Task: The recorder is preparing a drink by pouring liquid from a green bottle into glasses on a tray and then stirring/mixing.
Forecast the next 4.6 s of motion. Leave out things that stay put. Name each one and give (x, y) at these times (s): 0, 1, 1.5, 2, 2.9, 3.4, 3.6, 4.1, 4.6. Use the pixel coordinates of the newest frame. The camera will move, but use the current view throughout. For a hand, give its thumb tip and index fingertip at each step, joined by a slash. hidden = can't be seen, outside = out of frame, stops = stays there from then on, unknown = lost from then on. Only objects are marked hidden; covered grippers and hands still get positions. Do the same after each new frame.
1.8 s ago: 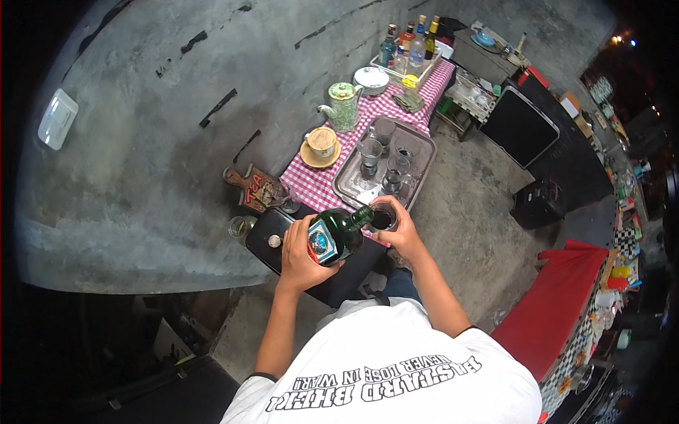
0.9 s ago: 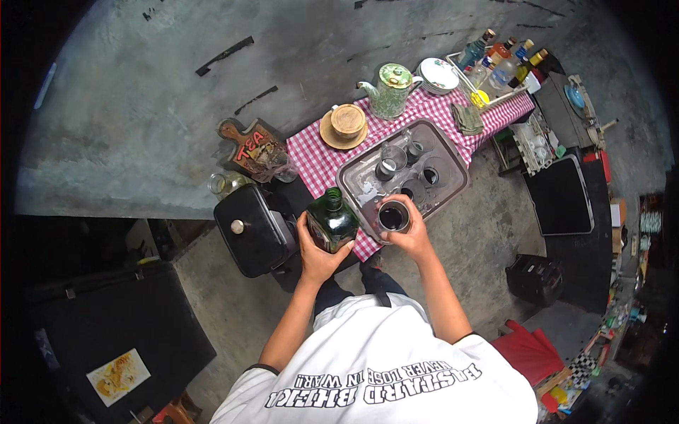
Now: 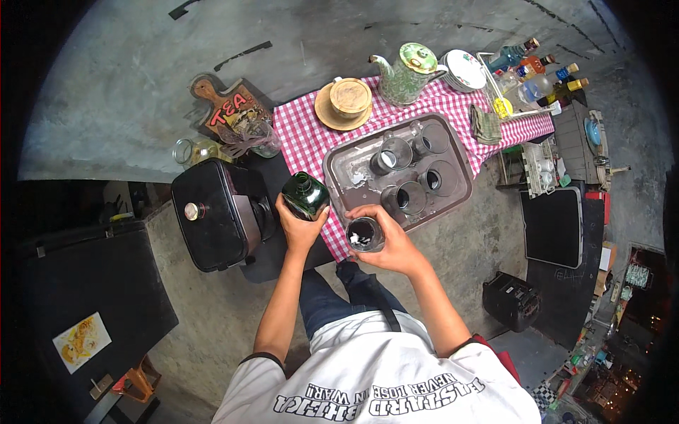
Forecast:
green square glass bottle: (304, 196) (303, 219) stops
small clear cup: (364, 234) (368, 246) (365, 265) (393, 248) (460, 197) (448, 189) (444, 186) (439, 182) (434, 180)
left hand: (328, 208)/(285, 189) (311, 265)/(290, 243) (346, 274)/(347, 244) (374, 250)/(382, 228) (451, 204)/(442, 189) (447, 204)/(433, 184) (442, 200)/(429, 182) (436, 194)/(424, 175) (429, 189)/(420, 174)
right hand: (359, 250)/(356, 215) (359, 269)/(359, 230) (352, 287)/(358, 246) (389, 278)/(410, 233) (463, 214)/(465, 183) (453, 202)/(451, 175) (450, 199)/(447, 173) (443, 195)/(441, 170) (438, 192)/(436, 167)

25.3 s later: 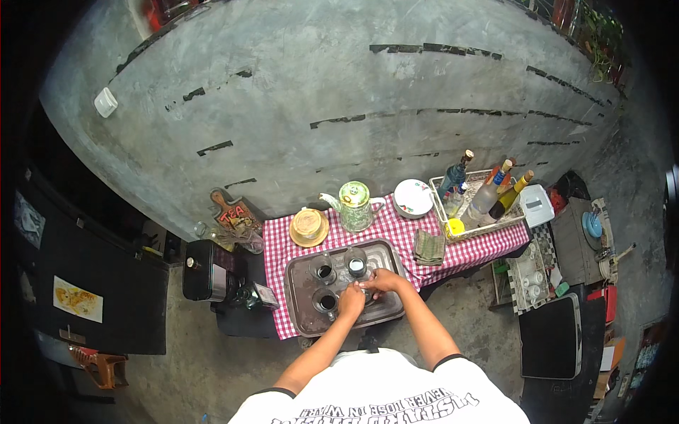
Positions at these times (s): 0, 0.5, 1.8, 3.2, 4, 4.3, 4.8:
small clear cup: (363, 286) (363, 290) (345, 304) (275, 317) (274, 325) (272, 322) (283, 327)
left hand: (357, 283)/(356, 288) (355, 286)/(355, 291) (341, 311)/(342, 290) (265, 316)/(248, 278) (279, 315)/(258, 282) stops
right hand: (358, 286)/(371, 285) (357, 289)/(370, 288) (342, 316)/(352, 288) (263, 324)/(281, 308) (262, 332)/(279, 316) (259, 329)/(277, 314) (270, 334)/(288, 319)

